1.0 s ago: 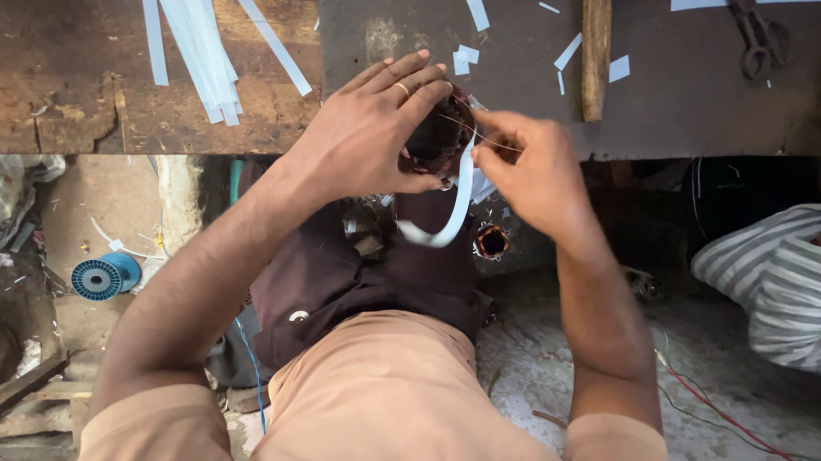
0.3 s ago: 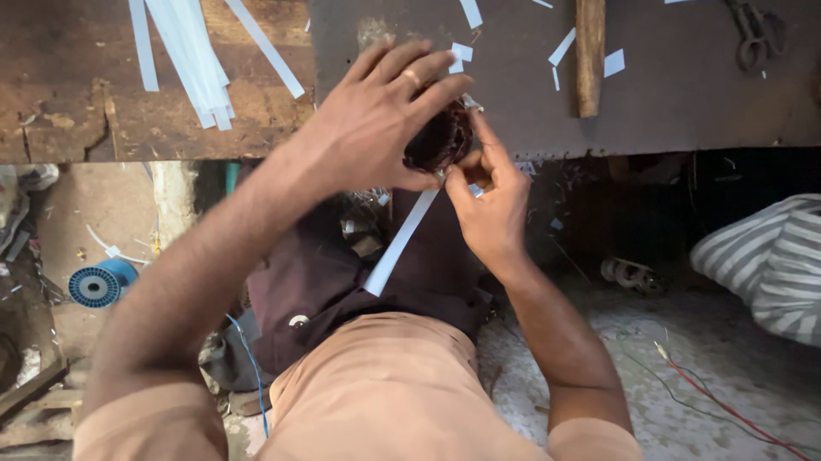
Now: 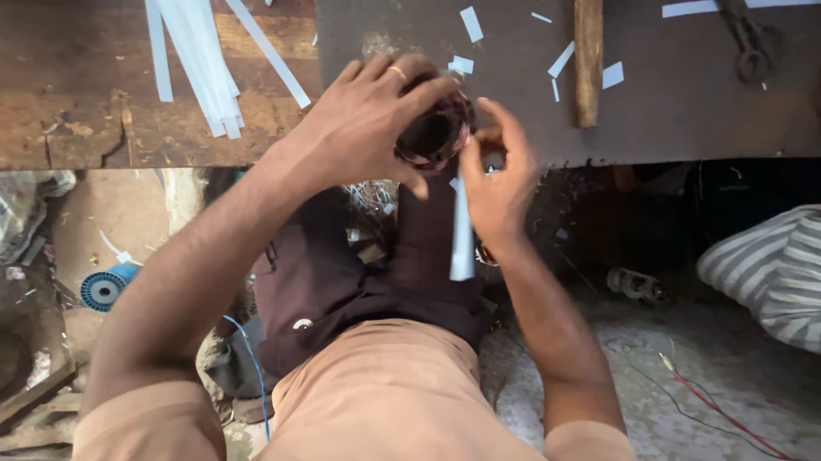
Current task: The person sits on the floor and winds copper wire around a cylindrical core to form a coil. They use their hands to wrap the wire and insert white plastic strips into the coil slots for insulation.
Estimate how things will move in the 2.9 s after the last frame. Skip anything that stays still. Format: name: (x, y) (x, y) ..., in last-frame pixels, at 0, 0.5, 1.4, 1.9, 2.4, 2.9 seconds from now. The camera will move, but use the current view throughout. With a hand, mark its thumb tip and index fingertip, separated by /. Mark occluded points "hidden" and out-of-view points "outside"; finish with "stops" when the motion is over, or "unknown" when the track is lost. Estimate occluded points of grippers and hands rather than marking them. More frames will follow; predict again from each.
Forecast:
long white plastic insulation strip: (462, 228) hidden hidden hidden (485, 187) (429, 204)
left hand: (412, 201)/(451, 79) (413, 187)/(411, 68) (393, 113)/(387, 85) (385, 170)/(416, 77) (456, 94)/(452, 87) (422, 173)/(458, 92)
right hand: (471, 140)/(484, 100) (460, 123)/(456, 109) (465, 121)/(458, 103) (472, 119)/(465, 102) (472, 126)/(463, 104) (450, 165)/(465, 109)

